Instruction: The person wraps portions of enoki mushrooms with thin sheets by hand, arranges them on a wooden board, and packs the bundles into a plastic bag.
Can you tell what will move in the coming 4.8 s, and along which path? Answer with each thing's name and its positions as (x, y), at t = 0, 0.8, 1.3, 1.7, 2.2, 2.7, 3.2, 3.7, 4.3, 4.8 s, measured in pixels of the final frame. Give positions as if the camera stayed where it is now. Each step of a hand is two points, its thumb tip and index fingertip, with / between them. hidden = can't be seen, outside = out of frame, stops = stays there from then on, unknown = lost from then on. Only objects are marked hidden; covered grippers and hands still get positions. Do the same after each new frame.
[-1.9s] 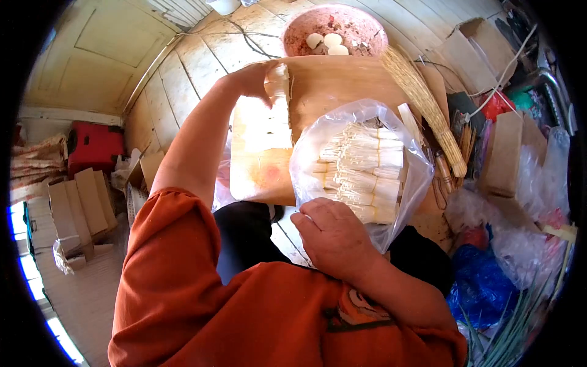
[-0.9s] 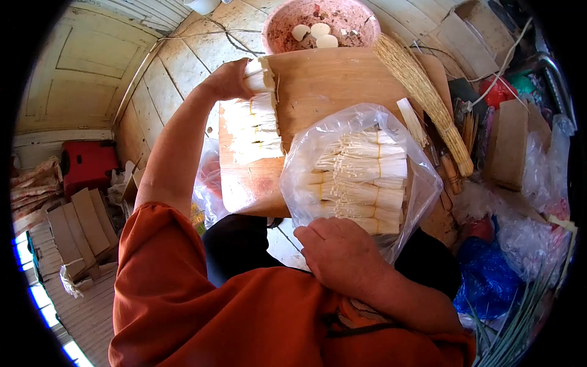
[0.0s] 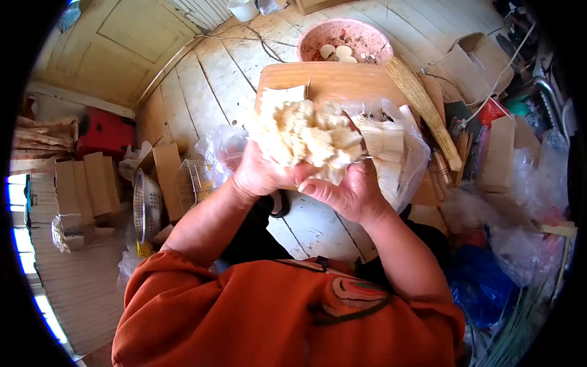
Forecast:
large bunch of wrapped enoki bundles: (303, 134) (373, 144) (412, 134) (364, 149) (370, 139) stops
wrapped enoki bundle: hidden (305, 134) (324, 157) (309, 194) (303, 202) (311, 194) (281, 120) (286, 114) hidden hidden
left hand: (316, 170)/(307, 111) (322, 169)/(348, 126) (316, 172)/(329, 155) (295, 190)/(303, 187) (292, 191)/(296, 189) (296, 190)/(305, 183) (282, 138)/(281, 117) (291, 133)/(286, 114) (287, 104)/(288, 88) (284, 111)/(283, 107)
right hand: (304, 189)/(334, 117) (341, 174)/(354, 131) (384, 155)/(391, 122) (350, 174)/(353, 139) (345, 181)/(331, 153) (339, 183)/(322, 156) (334, 175)/(324, 158) (329, 186)/(324, 165) (319, 191)/(316, 176) (320, 193)/(316, 180)

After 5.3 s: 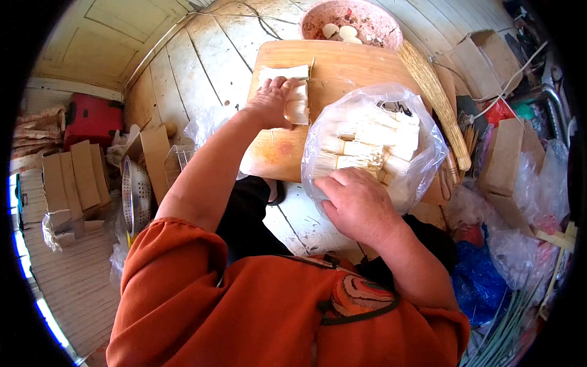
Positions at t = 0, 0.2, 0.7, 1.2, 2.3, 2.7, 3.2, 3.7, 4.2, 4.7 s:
clear plastic bag of enoki bundles: (374, 147) (374, 147) (374, 147) (374, 147) (355, 166) (345, 163) (351, 155) (355, 158) (351, 156) (358, 144)
bunch of wrapped enoki bundles: (292, 104) (294, 104) (294, 101) (356, 187) (334, 148) (323, 136) (325, 122) (327, 130) hidden hidden
wrapped enoki bundle with flared tip: (284, 73) (284, 73) (284, 73) (284, 73) (284, 73) (284, 73) (284, 73) (284, 73) (284, 73) (297, 51)
left hand: (290, 130)/(296, 82) (290, 124)/(291, 83) (290, 115)/(281, 87) (369, 222)/(360, 120) (311, 99)/(313, 95) (310, 96)/(314, 85) (312, 84)/(312, 76) (309, 81)/(311, 76) (308, 84)/(313, 77) (281, 57)/(270, 47)
right hand: (328, 201)/(322, 185) (328, 200)/(325, 188) (336, 194)/(333, 175) (322, 213)/(395, 107) (371, 164)/(361, 115) (356, 136)/(337, 99) (378, 133)/(354, 85) (352, 139)/(335, 94) (339, 144)/(338, 95) (340, 145)/(344, 106)

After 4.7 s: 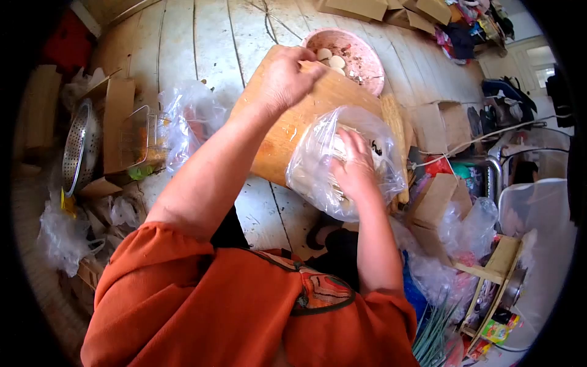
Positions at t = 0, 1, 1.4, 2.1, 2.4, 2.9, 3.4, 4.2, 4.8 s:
clear plastic bag of enoki bundles: (344, 163) (361, 175) (358, 175) (356, 180) (360, 185) (388, 192) (388, 188) (371, 161) (350, 152)
wrapped enoki bundle with flared tip: (305, 66) (332, 62) (332, 153) hidden hidden hidden hidden hidden hidden
slim white enoki bundle: hidden hidden hidden (418, 192) (418, 192) (418, 192) (418, 192) (418, 192) (399, 178)
left hand: (320, 76)/(310, 61) (359, 108)/(361, 91) (349, 179)/(360, 166) (330, 140)/(325, 126) (325, 127)/(324, 115) (334, 86)/(315, 73) (302, 84)/(301, 62) (295, 101)/(300, 82) (300, 88)/(307, 84)
right hand: (330, 160)/(342, 131) (399, 182)/(413, 168) (405, 191)/(410, 178) (392, 198)/(390, 196) (406, 194)/(405, 191) (440, 190)/(444, 191) (447, 191)/(452, 186) (442, 187)/(441, 179) (397, 169)/(399, 158)

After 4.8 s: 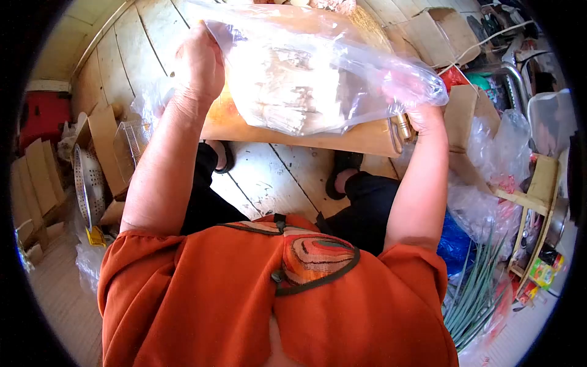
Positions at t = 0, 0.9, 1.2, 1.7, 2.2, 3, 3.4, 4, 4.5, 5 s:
slim white enoki bundle: (391, 93) (369, 86) (426, 56) (328, 164) (288, 238) (278, 217) (301, 201) (315, 167) (312, 171) (310, 171)
left hand: (214, 36)/(220, 28) (195, 26)/(210, 18) (199, 51)/(187, 9) (344, 205)/(365, 129) (309, 245)/(305, 240) (328, 208)/(328, 213) (337, 207)/(334, 207) (330, 173)/(327, 161) (328, 185)/(333, 171) (331, 180)/(332, 173)
right hand: (385, 82)/(385, 70) (371, 69)/(375, 59) (419, 75)/(427, 68) (327, 168)/(347, 155) (335, 198)/(327, 178) (370, 213)/(356, 215) (366, 196)/(372, 157) (321, 200)/(322, 195) (328, 199)/(323, 192) (358, 195)/(347, 199)

